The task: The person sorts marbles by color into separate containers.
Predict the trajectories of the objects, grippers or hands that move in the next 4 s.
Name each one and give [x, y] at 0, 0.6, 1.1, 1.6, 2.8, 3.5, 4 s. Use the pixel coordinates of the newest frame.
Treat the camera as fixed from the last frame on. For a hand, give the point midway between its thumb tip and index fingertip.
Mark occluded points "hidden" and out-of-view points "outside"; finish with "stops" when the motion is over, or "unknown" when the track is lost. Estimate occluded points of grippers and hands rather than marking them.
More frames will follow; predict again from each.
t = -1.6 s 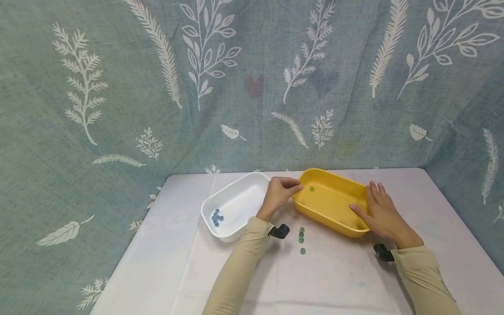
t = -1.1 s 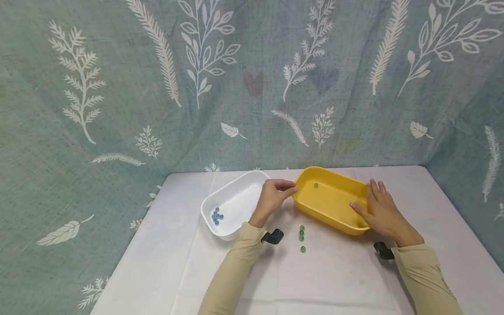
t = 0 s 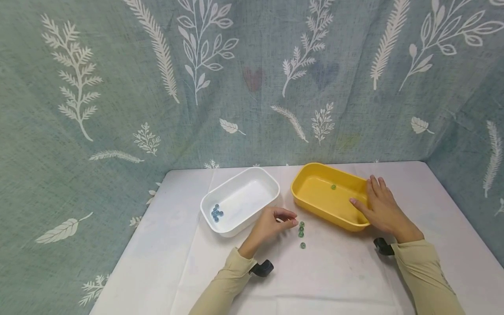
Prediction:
green glass marble: [302, 245] [302, 245] [302, 245] [304, 245] [301, 237] [295, 217] [295, 206]
left hand: [287, 219] [290, 234] [293, 240] [295, 243] [291, 237] [285, 218] [286, 206]

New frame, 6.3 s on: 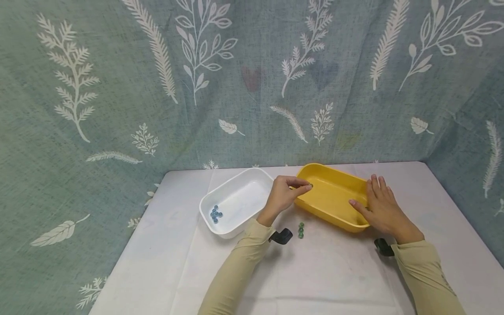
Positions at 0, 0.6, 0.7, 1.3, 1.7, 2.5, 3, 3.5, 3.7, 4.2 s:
green glass marble: [312, 186] [316, 186] [316, 186] [317, 190] [318, 189] [349, 220] [349, 220] hidden hidden hidden
left hand: [300, 186] [305, 186] [305, 186] [307, 189] [307, 188] [301, 188] [292, 205] [288, 222] [291, 228] [293, 234]

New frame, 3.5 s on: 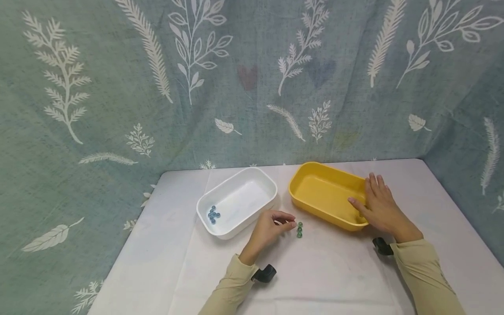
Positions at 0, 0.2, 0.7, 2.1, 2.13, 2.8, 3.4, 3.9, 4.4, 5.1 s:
green glass marble: [299, 235] [299, 235] [301, 235] [304, 233] [304, 233] [302, 222] [303, 209] [308, 204] [311, 201] [322, 193]
left hand: [286, 222] [289, 228] [291, 234] [293, 233] [294, 233] [292, 221] [292, 209] [296, 204] [299, 201] [308, 193]

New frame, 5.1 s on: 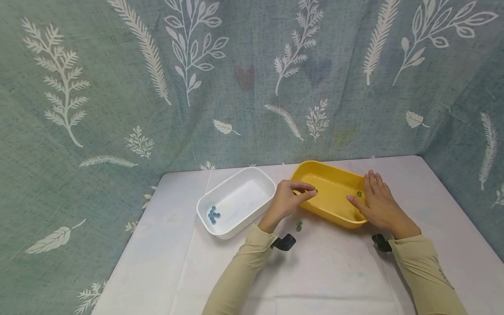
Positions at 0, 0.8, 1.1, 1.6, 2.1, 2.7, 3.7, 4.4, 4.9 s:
green glass marble: [316, 191] [324, 189] [326, 191] [356, 216] stops
left hand: [306, 192] [314, 190] [316, 190] [315, 191] [306, 192] [290, 211] [291, 228] [289, 227] [288, 221]

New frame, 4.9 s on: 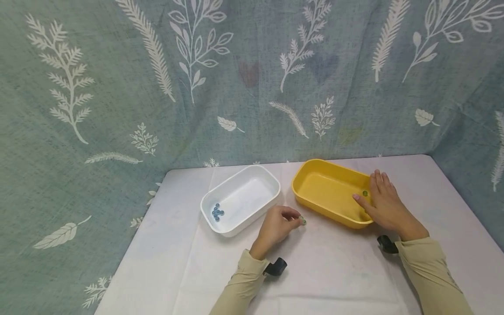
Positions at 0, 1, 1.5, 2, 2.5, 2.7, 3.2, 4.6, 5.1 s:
green glass marble: [302, 219] [310, 196] [318, 185] [327, 184] [336, 186] [338, 188] [341, 193] [362, 219] [362, 219]
left hand: [292, 220] [301, 196] [308, 186] [317, 184] [326, 186] [328, 188] [332, 193] [319, 187] [296, 196]

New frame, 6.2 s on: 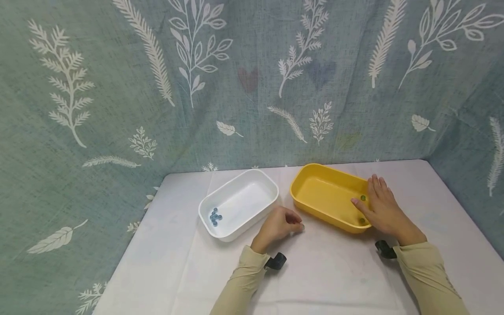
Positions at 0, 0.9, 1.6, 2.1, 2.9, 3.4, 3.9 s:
green glass marble: [302, 227] [303, 226] [301, 217] [299, 208] [308, 188] [316, 185] [325, 190]
left hand: [293, 225] [294, 227] [292, 217] [289, 207] [297, 187] [306, 184] [314, 189]

